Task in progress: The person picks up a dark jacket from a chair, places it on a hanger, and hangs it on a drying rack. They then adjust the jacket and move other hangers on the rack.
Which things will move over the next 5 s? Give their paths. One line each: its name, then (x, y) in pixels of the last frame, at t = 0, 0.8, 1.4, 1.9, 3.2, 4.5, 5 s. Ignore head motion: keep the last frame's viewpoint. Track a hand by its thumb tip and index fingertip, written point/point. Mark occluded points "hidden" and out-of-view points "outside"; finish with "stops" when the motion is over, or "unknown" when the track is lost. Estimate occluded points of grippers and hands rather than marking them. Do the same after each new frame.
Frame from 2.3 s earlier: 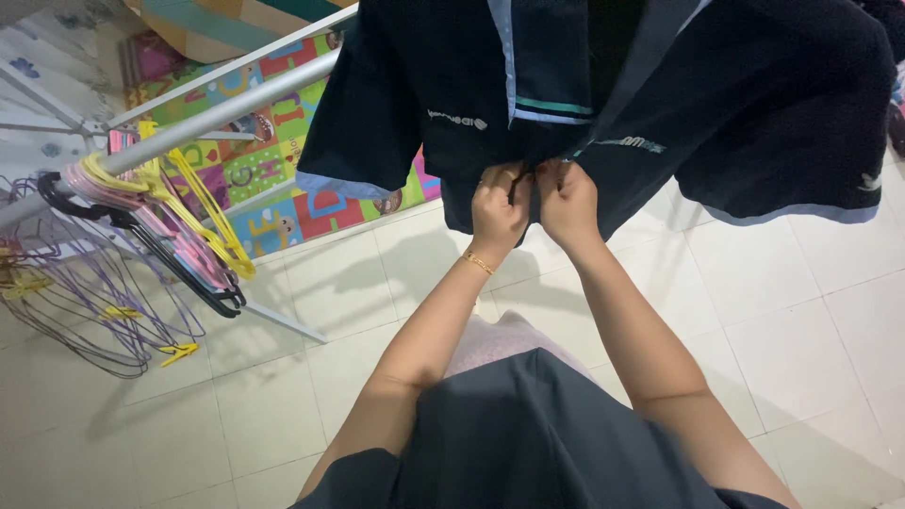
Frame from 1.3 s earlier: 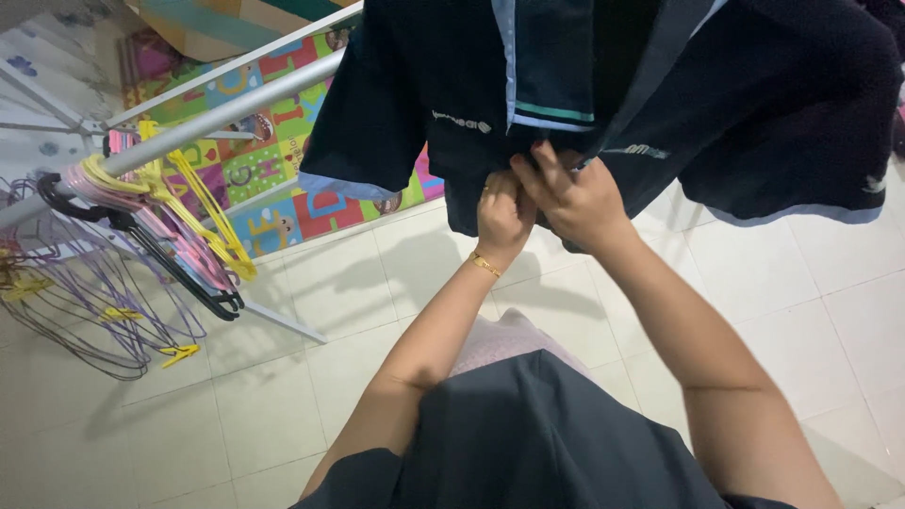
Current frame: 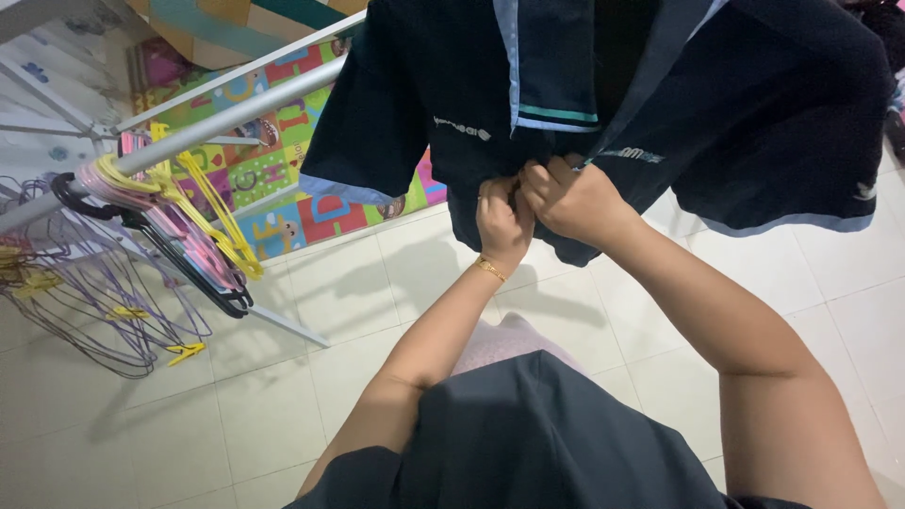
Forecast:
left hand: (518, 187)/(518, 185) (510, 186)/(511, 189) (511, 185)/(511, 194) (513, 195)/(500, 188) (531, 188)/(530, 184) (534, 183)/(533, 175) (525, 174)/(523, 170)
right hand: (534, 185)/(534, 185) (526, 181)/(516, 178) (518, 184)/(517, 178) (521, 191)/(515, 188) (564, 191)/(561, 175) (558, 187)/(565, 158) (550, 185)/(559, 159)

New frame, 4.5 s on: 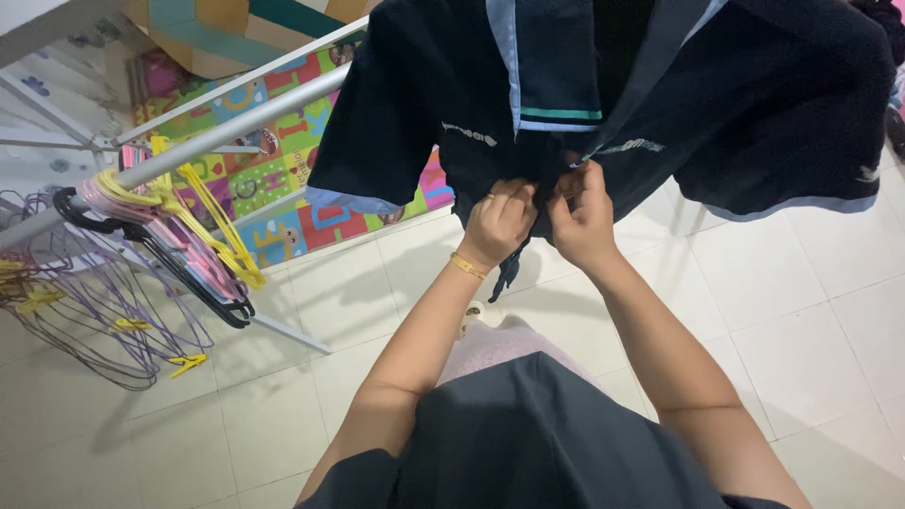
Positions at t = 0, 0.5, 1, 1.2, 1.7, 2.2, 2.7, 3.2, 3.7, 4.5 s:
dark navy jacket on a hanger: (577, 116) (571, 118) (584, 112) (591, 106) (596, 106) (587, 111) (574, 108) (576, 123) (557, 143) (579, 116)
left hand: (536, 191)/(535, 183) (527, 182)/(525, 178) (560, 114)/(518, 78) (575, 122)/(539, 56) (481, 33)/outside outside outside (387, 71)/(376, 41) (327, 182)/(320, 182) (299, 230)/(298, 220)
right hand: (559, 194)/(566, 165) (551, 192)/(560, 166) (585, 134)/(653, 87) (574, 129)/(676, 59) (732, 22)/outside unknown

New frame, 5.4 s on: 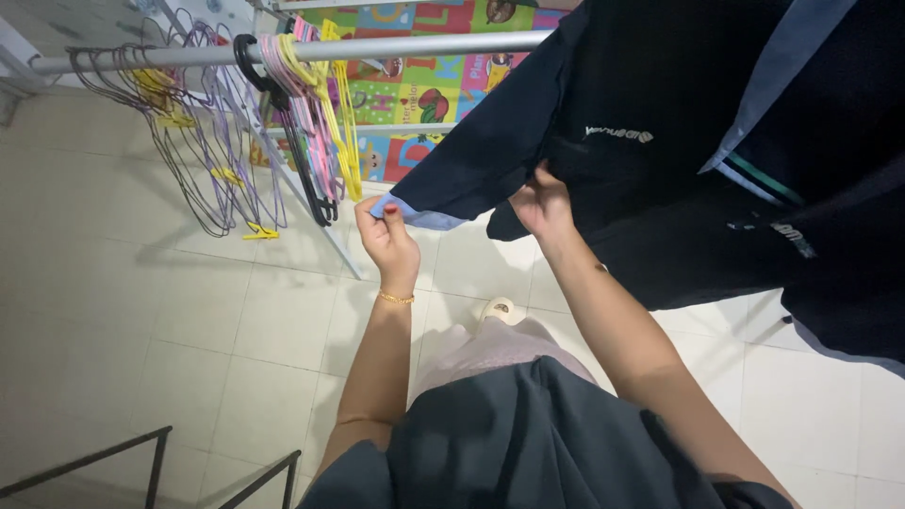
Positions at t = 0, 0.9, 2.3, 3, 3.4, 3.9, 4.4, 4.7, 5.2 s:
dark navy jacket on a hanger: (707, 156) (721, 163) (687, 195) (629, 148) (626, 140) (680, 180) (720, 178) (713, 157) (733, 170)
left hand: (389, 205)/(389, 206) (496, 233)/(483, 209) (560, 275)/(566, 264) (735, 318)/(744, 301) (737, 265)/(747, 266) (712, 319)/(713, 324) (581, 302)/(584, 302) (543, 292)/(547, 293) (568, 285)/(570, 284)
right hand: (534, 155)/(534, 156) (542, 167)/(528, 166) (812, 389)/(820, 380) outside outside outside outside outside outside

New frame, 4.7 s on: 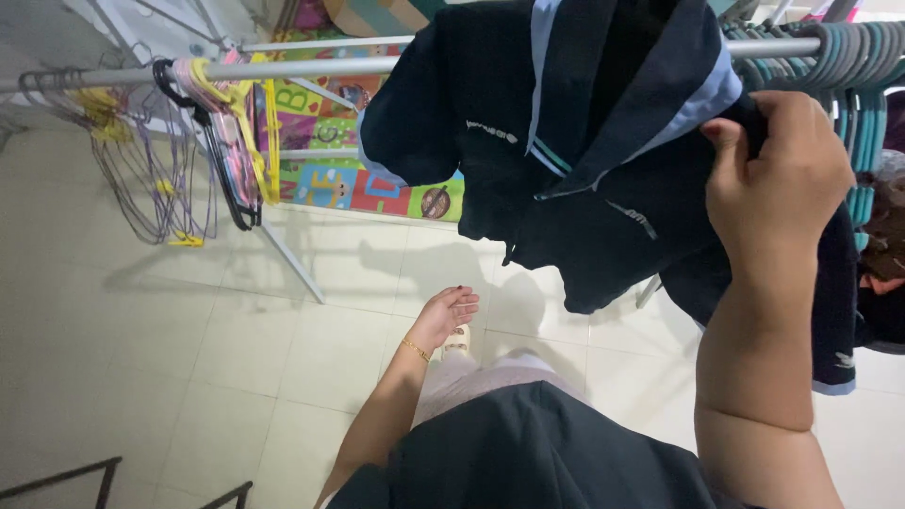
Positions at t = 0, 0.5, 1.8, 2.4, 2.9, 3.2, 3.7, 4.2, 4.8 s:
dark navy jacket on a hanger: (587, 156) (601, 165) (541, 327) (469, 374) (283, 391) (200, 393) (135, 344) (80, 288) (56, 274)
bunch of purple wire hangers with yellow clips: (144, 163) (144, 163) (144, 163) (144, 163) (144, 163) (144, 163) (144, 163) (145, 150) (91, 161)
left hand: (464, 289)/(470, 291) (487, 282)/(490, 281) (504, 332)/(480, 294) (411, 353)/(410, 344) (163, 403)/(186, 400) (120, 376)/(139, 375) (25, 303)/(60, 317) outside outside
right hand: (714, 109)/(755, 113) (763, 83)/(788, 98) (599, 314)/(612, 309) (478, 370)/(494, 366) (289, 407)/(295, 388) (243, 343)/(244, 316) (196, 159)/(228, 137) (180, 134)/(167, 152) (140, 156)/(129, 157)

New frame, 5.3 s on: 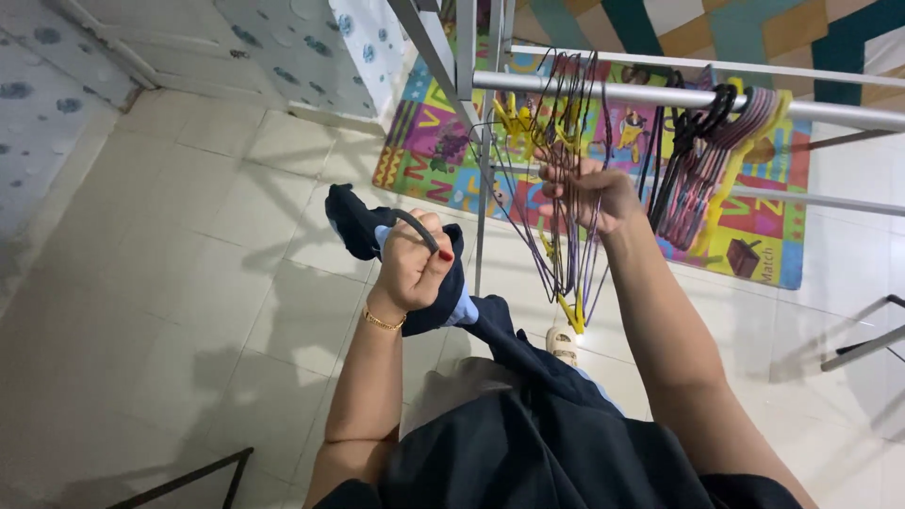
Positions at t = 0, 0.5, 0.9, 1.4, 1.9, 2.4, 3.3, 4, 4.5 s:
dark navy jacket on a hanger: (455, 304) (451, 325) (447, 328) (444, 325) (442, 316) (439, 287) (486, 276) (519, 259) (522, 253)
bunch of purple wire hangers with yellow clips: (559, 191) (567, 174) (567, 180) (559, 195) (557, 197) (561, 198) (565, 204) (577, 206) (578, 210)
left hand: (451, 249)/(442, 266) (453, 264)/(440, 277) (457, 257)/(433, 275) (453, 256)/(431, 275) (451, 250)/(431, 267) (417, 166)/(407, 176) (549, 149)/(522, 105) (587, 119)/(564, 115) (571, 121)/(576, 113)
right hand: (575, 178)/(560, 161) (589, 170)/(554, 133) (588, 178)/(561, 136) (571, 211)/(553, 175) (576, 223)/(561, 174) (584, 227)/(567, 183) (568, 231)/(554, 182) (564, 223)/(545, 192) (559, 215)/(548, 210)

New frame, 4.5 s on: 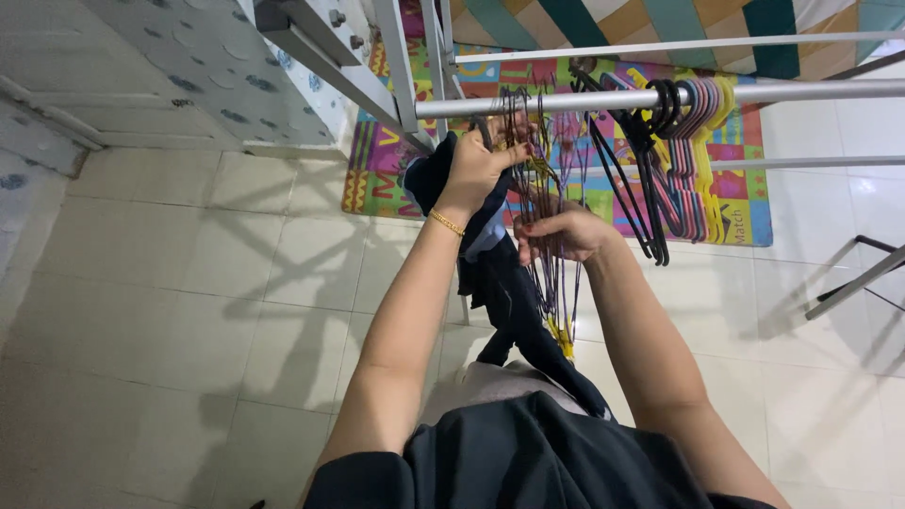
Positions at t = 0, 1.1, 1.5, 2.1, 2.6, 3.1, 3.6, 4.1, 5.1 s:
dark navy jacket on a hanger: (495, 269) (501, 260) (501, 259) (508, 252) stops
bunch of purple wire hangers with yellow clips: (542, 219) (545, 211) (546, 211) (550, 211) (549, 206) (540, 201) (538, 203) (534, 204) (529, 201)
left hand: (520, 131)/(524, 121) (529, 144)/(525, 132) (531, 141)/(529, 128) (535, 130)/(532, 116) (533, 121)/(530, 108) (514, 137)/(523, 145) (513, 138)/(516, 134) (512, 147)/(510, 143) (517, 154)/(506, 194)
right hand: (524, 227)/(513, 223) (549, 158)/(564, 118) (533, 147)/(528, 122) (544, 142)/(538, 140) (534, 150)/(534, 135) (522, 167)/(529, 157) (521, 163)/(529, 139) (510, 171)/(516, 136) (519, 160)/(515, 155)

